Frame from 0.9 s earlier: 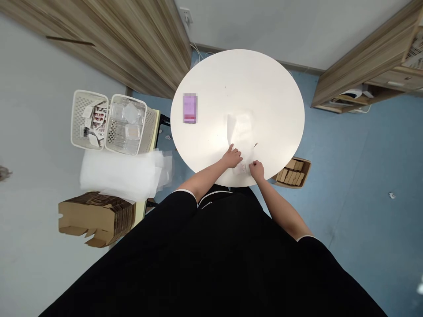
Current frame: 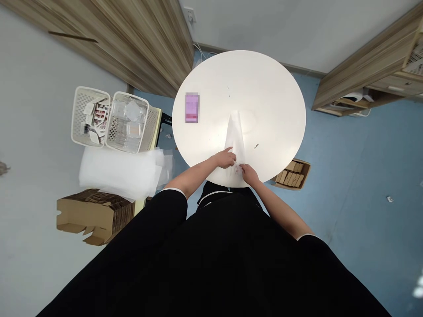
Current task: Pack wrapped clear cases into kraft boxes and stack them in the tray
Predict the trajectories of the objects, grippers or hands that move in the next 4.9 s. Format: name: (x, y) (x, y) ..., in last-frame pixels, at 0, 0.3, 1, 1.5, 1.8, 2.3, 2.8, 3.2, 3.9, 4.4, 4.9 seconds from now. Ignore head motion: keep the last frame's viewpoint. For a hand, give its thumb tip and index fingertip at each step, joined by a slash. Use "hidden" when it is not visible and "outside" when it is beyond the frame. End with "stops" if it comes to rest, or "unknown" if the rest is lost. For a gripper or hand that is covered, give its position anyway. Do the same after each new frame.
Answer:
clear case in white foam wrap: (235, 144) (236, 144) (238, 142) (239, 146) (238, 143) (239, 141) (237, 138) (237, 136) (238, 134) (237, 137) (238, 132)
left hand: (229, 164)/(230, 168) (237, 163)/(237, 165) (239, 161)/(239, 162) (239, 135)/(245, 135) (238, 168)/(240, 166) (241, 165)/(243, 163) (237, 151)/(243, 148) (237, 151)/(241, 150) (237, 153)/(241, 149) (235, 161)/(241, 153) (237, 142)/(238, 138)
right hand: (244, 170)/(239, 165) (244, 177)/(238, 171) (244, 177)/(237, 171) (244, 178)/(236, 171) (243, 177)/(237, 172) (245, 171)/(240, 169) (245, 167)/(239, 165) (244, 161)/(239, 161) (242, 148)/(240, 146) (244, 161)/(238, 152) (243, 141)/(242, 136)

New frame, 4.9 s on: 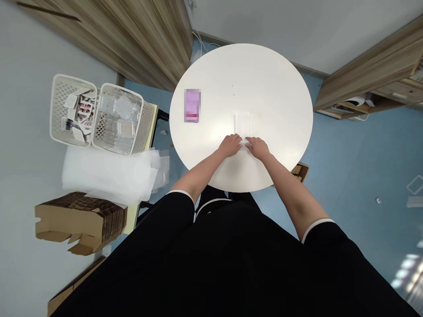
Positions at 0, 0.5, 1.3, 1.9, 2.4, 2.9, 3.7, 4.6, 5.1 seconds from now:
clear case in white foam wrap: (243, 136) (242, 141) (240, 154) (237, 159) stops
folding kraft mailer box: (71, 227) (71, 227) (71, 227) (71, 227) (71, 227) (76, 231) (59, 239) (70, 191) (202, 148)
left hand: (240, 145)/(242, 140) (239, 153)/(242, 144) (235, 153)/(236, 150) (231, 165)/(237, 155) (174, 188)/(174, 180) (89, 248)/(90, 245) (67, 266)/(65, 263) (64, 221)/(58, 212) (181, 162)/(179, 153)
right hand: (246, 144)/(246, 139) (245, 155)/(242, 143) (246, 155)/(245, 147) (241, 167)/(238, 156) (184, 176)/(183, 171) (94, 212)/(97, 205) (83, 209)/(90, 206) (122, 180)/(123, 175) (230, 168)/(227, 161)

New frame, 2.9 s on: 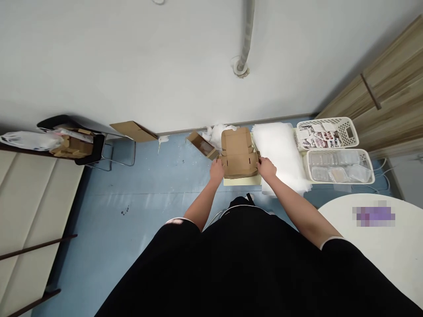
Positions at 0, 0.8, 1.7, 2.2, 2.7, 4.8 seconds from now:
clear case in white foam wrap: (346, 273) (346, 273) (346, 273) (346, 273) (340, 263) (373, 304)
folding kraft mailer box: (238, 153) (237, 149) (301, 163) (345, 235) (324, 231) (346, 254)
left hand: (224, 163)/(224, 161) (215, 158)/(216, 156) (275, 163)/(277, 156) (324, 219)/(327, 212) (312, 219)/(312, 211) (314, 237)/(329, 230)
right hand: (258, 162)/(259, 159) (263, 157)/(261, 158) (319, 193)/(317, 189) (349, 278)/(347, 266) (331, 260)/(341, 256) (358, 266)/(354, 261)

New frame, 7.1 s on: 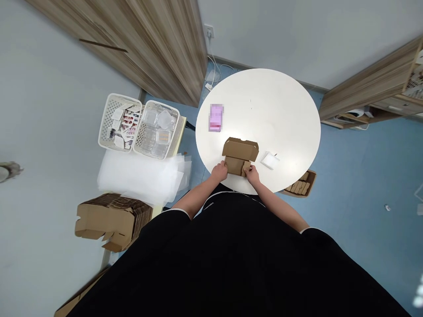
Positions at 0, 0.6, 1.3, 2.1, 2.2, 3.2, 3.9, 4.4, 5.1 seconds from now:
clear case in white foam wrap: (270, 160) (270, 160) (268, 162) (235, 166) (235, 165) hidden hidden hidden hidden
folding kraft mailer box: (239, 158) (238, 159) (238, 157) (240, 155) (240, 154) (240, 166) (237, 171) (238, 167) (244, 154)
left hand: (224, 172)/(225, 166) (226, 173)/(226, 165) (227, 173)/(227, 164) (226, 171)/(228, 165) (227, 171)/(228, 165) (230, 171)/(230, 160) (228, 175)/(228, 174) (228, 171)/(228, 171) (233, 162)/(231, 147)
right hand: (245, 169)/(247, 167) (247, 167)/(248, 168) (267, 162)/(270, 159) (233, 165)/(231, 162) (234, 165)/(232, 162) (253, 160)/(249, 162) unknown

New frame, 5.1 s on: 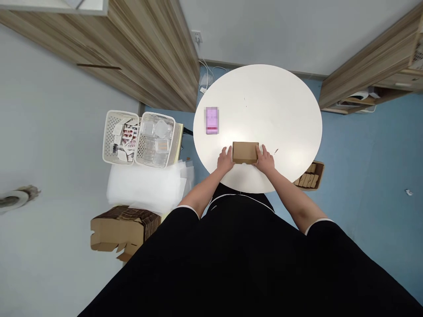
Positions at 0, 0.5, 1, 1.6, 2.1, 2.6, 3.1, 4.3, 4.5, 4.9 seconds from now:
folding kraft mailer box: (245, 152) (245, 149) (275, 167) (333, 186) (320, 168) (314, 164) (324, 166) (309, 162) (307, 161) (304, 162)
left hand: (235, 162)/(231, 147) (237, 156)/(241, 143) (266, 174)/(276, 159) (323, 190)/(332, 180) (311, 172)/(316, 163) (305, 169)/(311, 160) (302, 167)/(306, 159) (300, 168)/(303, 158) stops
right hand: (252, 163)/(256, 146) (253, 157)/(249, 142) (281, 178)/(281, 161) (333, 197)/(334, 181) unknown

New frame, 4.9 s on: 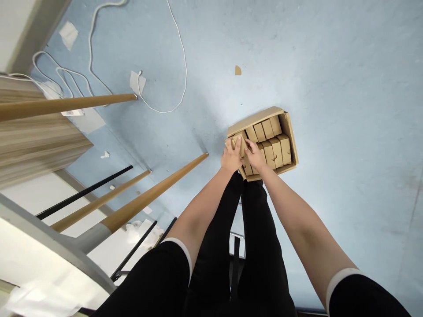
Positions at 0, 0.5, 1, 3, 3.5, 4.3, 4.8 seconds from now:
left hand: (243, 158)/(238, 137) (240, 194)/(233, 172) outside outside outside unknown
right hand: (244, 146)/(243, 138) (268, 188)/(267, 183) outside outside outside unknown

